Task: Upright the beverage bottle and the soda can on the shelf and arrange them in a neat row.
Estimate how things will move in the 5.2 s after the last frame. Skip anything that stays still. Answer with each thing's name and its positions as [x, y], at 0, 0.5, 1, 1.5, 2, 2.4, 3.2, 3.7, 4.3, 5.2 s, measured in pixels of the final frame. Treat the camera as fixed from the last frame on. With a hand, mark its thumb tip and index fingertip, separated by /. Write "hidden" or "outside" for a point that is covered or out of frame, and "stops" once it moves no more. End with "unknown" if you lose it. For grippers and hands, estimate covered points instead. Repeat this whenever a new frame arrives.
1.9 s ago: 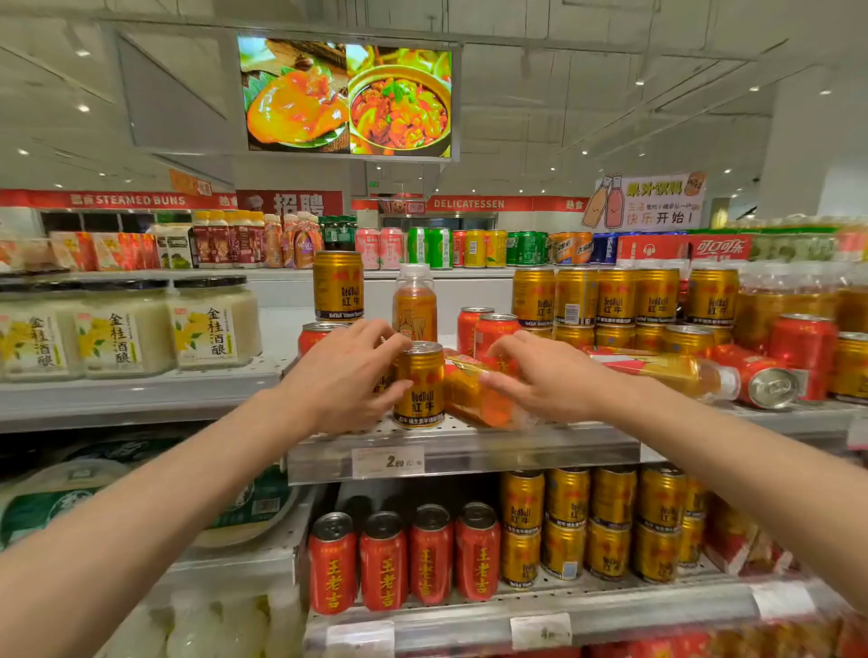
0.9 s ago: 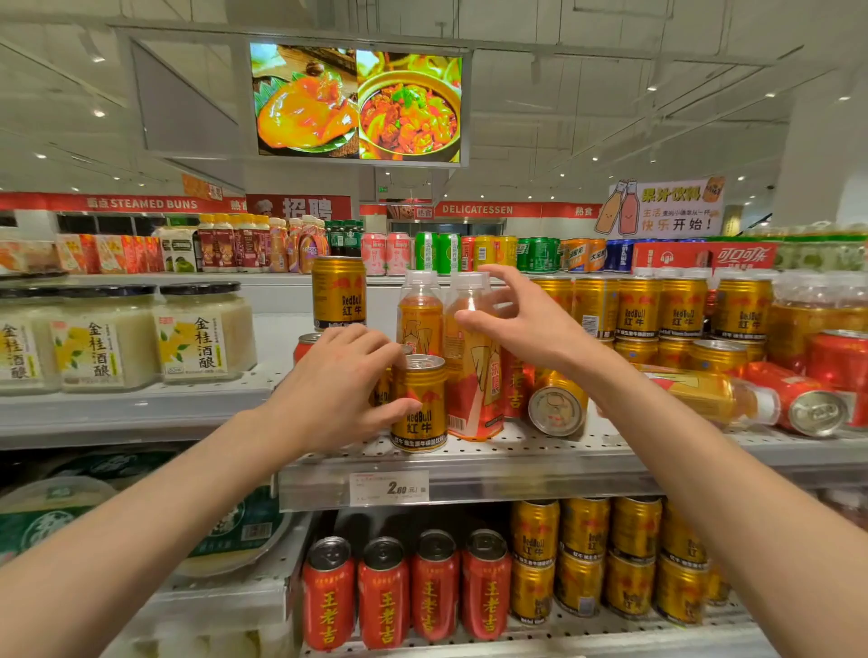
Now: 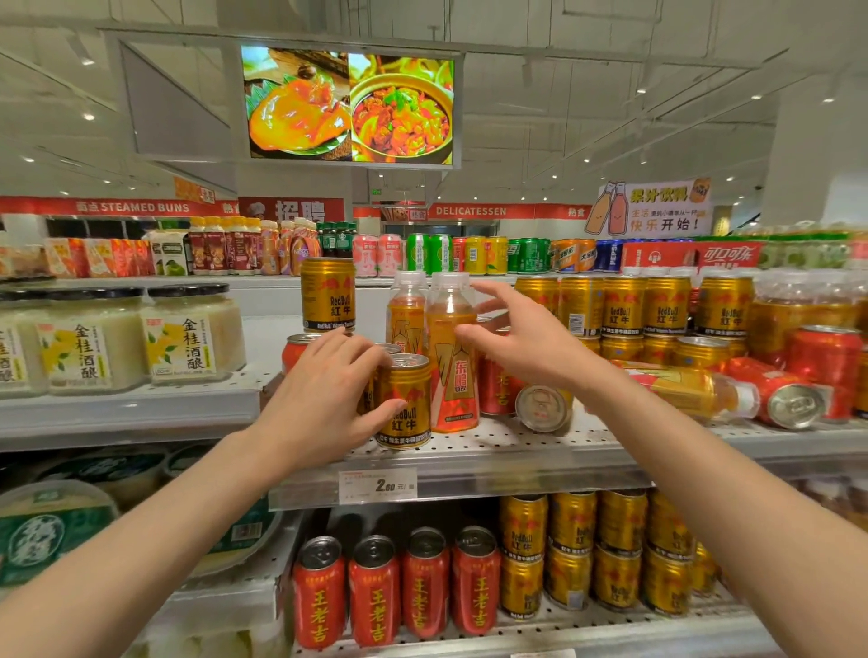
gold Red Bull can: [544, 404] [541, 404] [545, 393] [540, 390] [542, 385] stops
orange energy drink bottle: [685, 391] [685, 391] [685, 391] [685, 391] [685, 391] [685, 391] [685, 391] [685, 391] [685, 391] [670, 363]
left hand: [412, 400]/[396, 364] [434, 384]/[425, 360] [432, 386]/[420, 365] [431, 384]/[420, 366] [430, 390]/[420, 358] [392, 444]/[380, 390] outside/[483, 616] [645, 616]/[627, 576] [636, 420]/[619, 384] [576, 384]/[561, 352]
right hand: [455, 324]/[471, 276] [511, 366]/[561, 347] [513, 411]/[553, 363] [522, 378]/[541, 349] [525, 394]/[564, 339] [550, 460]/[567, 419] outside/[679, 655] [787, 615]/[773, 592] [734, 422]/[721, 394] [689, 371]/[681, 315]

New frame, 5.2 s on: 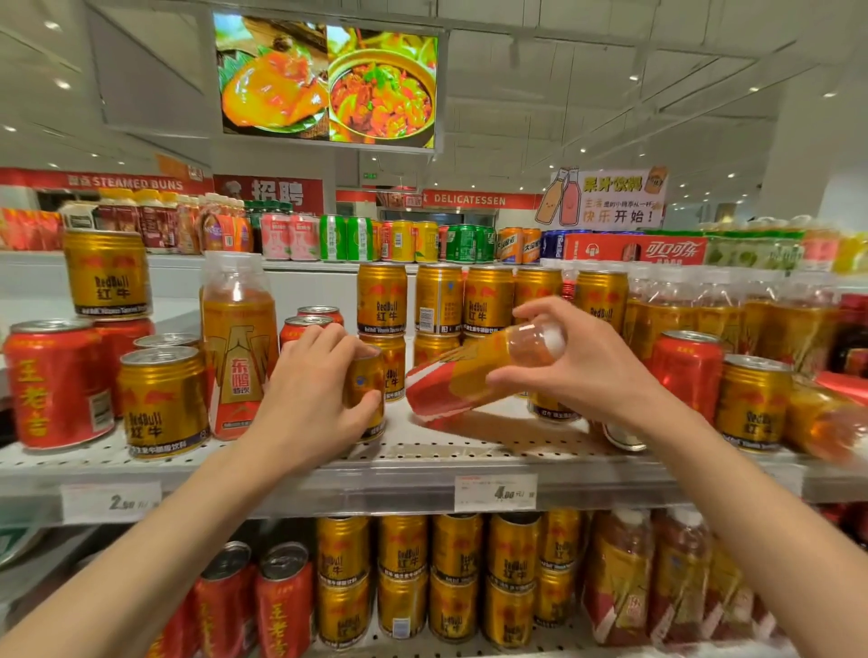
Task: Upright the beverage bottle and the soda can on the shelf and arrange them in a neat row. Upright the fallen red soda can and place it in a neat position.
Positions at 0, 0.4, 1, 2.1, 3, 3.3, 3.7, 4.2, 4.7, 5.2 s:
orange energy drink bottle: [481, 370] [432, 347] stops
red herbal tea can: [624, 431] [624, 431] [624, 431] [624, 431] [624, 431] [624, 431] [620, 419] [625, 381] [604, 387] [608, 386]
left hand: [383, 390]/[374, 352] [382, 387]/[377, 351] [376, 393]/[381, 343] [382, 427]/[372, 366] [604, 575]/[594, 535] [609, 467]/[602, 425] [586, 450]/[544, 432] [580, 447]/[542, 431] [581, 449]/[541, 432] [589, 457]/[560, 436]
right hand: [489, 382]/[510, 314] [425, 319]/[459, 254] [420, 366]/[450, 296] [491, 431]/[503, 389] [752, 572]/[742, 545] [738, 488]/[722, 455] [656, 431]/[601, 372] [636, 384]/[623, 316] [626, 360]/[614, 328] [671, 438]/[671, 380]

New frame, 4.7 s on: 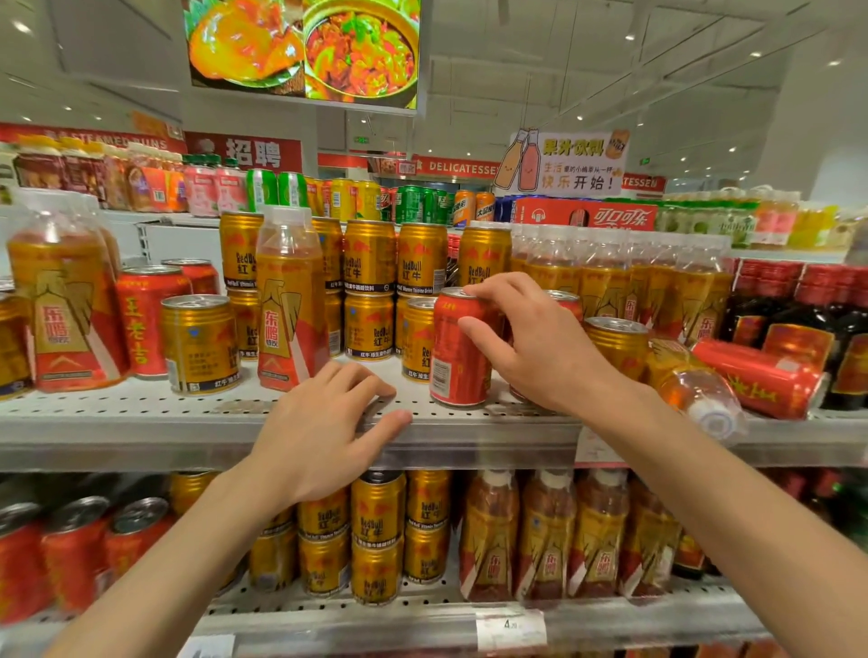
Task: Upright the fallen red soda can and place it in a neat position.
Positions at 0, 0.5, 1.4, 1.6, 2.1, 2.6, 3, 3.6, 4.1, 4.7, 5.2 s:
orange energy drink bottle: [693, 389] [693, 389] [693, 389] [693, 389] [693, 389] [686, 384] [691, 315] [669, 327] stops
red herbal tea can: [759, 377] [759, 377] [759, 377] [759, 377] [759, 377] [759, 377] [759, 377] [759, 377] [747, 378] [752, 352] [742, 355]
left hand: [408, 407]/[396, 391] [411, 415]/[402, 395] [601, 600]/[592, 569] [605, 569]/[601, 541] [645, 440]/[634, 404] [630, 389]/[629, 327] [637, 387]/[629, 325] [639, 381]/[626, 326] [655, 359]/[632, 331] [663, 356]/[634, 331] [665, 357]/[635, 327]
right hand: [465, 316]/[467, 284] [492, 396]/[508, 338] [762, 624]/[750, 595] [777, 598]/[765, 572] [779, 457]/[776, 398] [709, 419]/[686, 344] [716, 289]/[695, 256] [713, 278]/[688, 252] [753, 409]/[744, 340] [751, 339]/[751, 300] [760, 329]/[733, 300]

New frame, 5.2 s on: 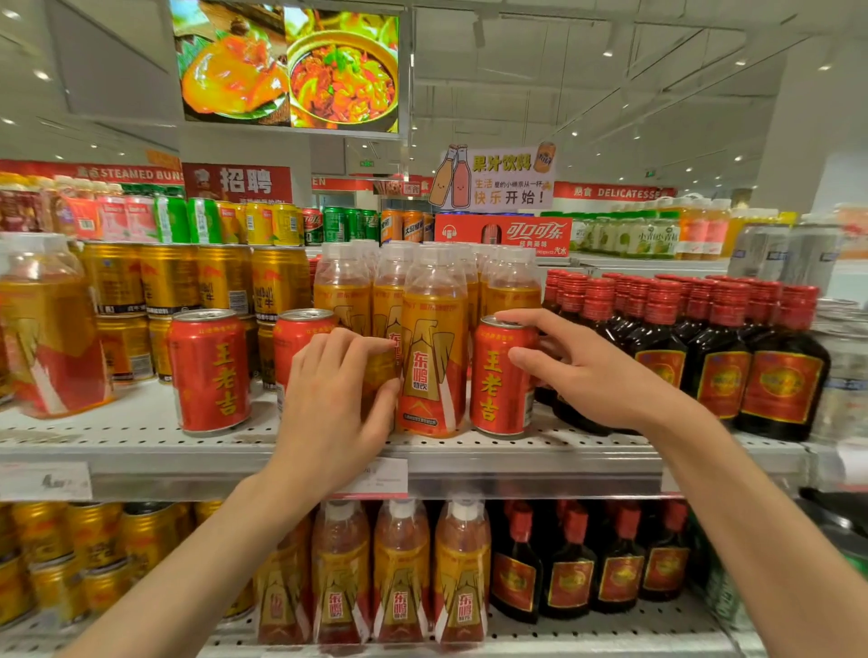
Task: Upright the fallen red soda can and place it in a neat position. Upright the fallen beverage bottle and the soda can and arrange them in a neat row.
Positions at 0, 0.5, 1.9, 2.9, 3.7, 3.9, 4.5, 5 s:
red herbal tea can: [503, 376] [507, 376] [529, 510] [125, 543] outside outside outside outside
left hand: [397, 379]/[387, 347] [383, 381]/[382, 336] [521, 570]/[493, 471] outside/[42, 494] outside outside outside outside
right hand: [512, 348]/[493, 316] [536, 365]/[540, 314] [589, 489]/[567, 461] [135, 528]/[177, 502] outside outside outside outside

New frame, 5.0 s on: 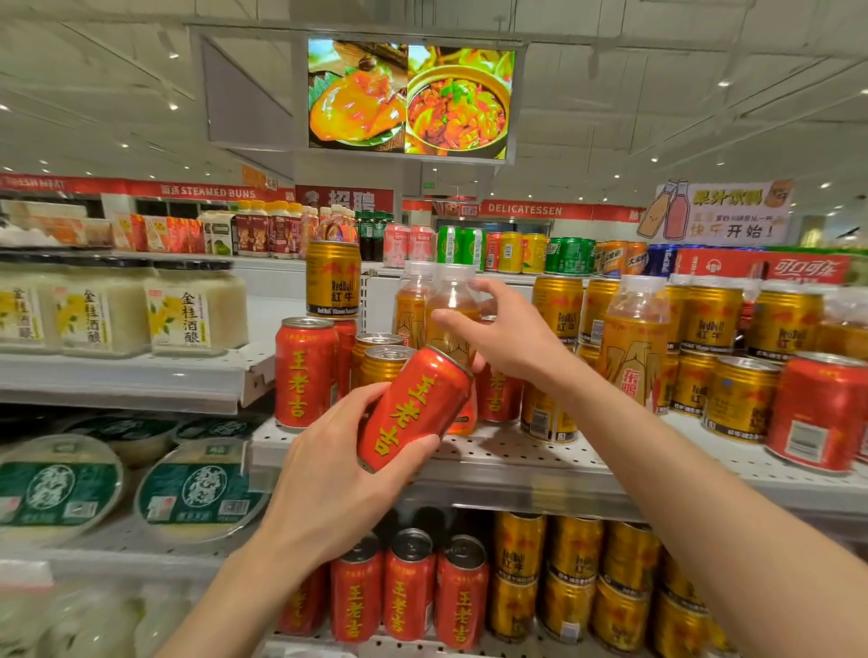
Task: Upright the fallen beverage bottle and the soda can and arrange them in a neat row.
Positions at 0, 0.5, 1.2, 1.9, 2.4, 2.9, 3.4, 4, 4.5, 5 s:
orange energy drink bottle: [453, 332] [505, 366] [620, 385] [617, 424] [816, 552] outside outside outside outside outside
red herbal tea can: [414, 408] [420, 415] [497, 386] stops
left hand: [440, 446]/[408, 383] [451, 447]/[403, 377] [531, 405]/[492, 355] [604, 499]/[571, 410] [848, 626]/[781, 513] outside outside outside outside outside
right hand: [437, 306]/[470, 272] [499, 308]/[520, 277] [632, 323]/[641, 290] [678, 373]/[671, 369] outside outside outside outside outside outside

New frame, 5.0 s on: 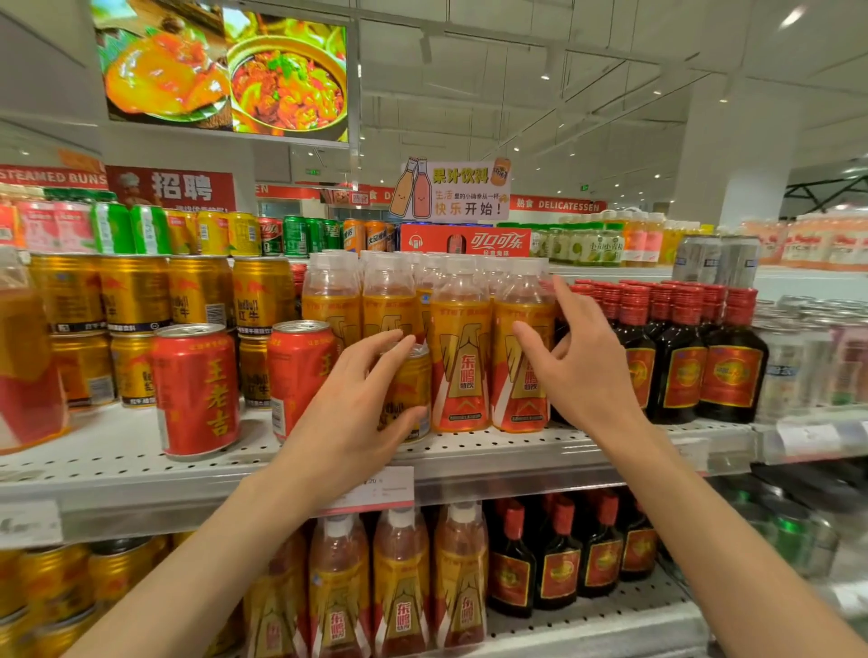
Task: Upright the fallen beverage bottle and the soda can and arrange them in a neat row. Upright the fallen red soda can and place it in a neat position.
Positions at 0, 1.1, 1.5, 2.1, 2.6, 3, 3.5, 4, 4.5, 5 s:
orange energy drink bottle: [23, 355] [23, 355] [23, 355] [23, 355] [23, 355] [23, 355] [12, 349] [31, 371] [71, 403] [13, 456]
gold Red Bull can: [410, 389] [386, 404] [366, 483] [250, 558] outside outside outside outside [34, 392] outside
left hand: [421, 413]/[412, 336] [341, 478]/[332, 404] [309, 550]/[311, 447] [174, 638]/[195, 517] outside outside outside outside [49, 419]/[47, 358] outside
right hand: [519, 321]/[554, 268] [394, 371]/[430, 393] [379, 455]/[391, 483] [260, 534]/[296, 561] outside/[11, 484] outside outside/[17, 325] outside/[9, 340] outside/[45, 372] outside

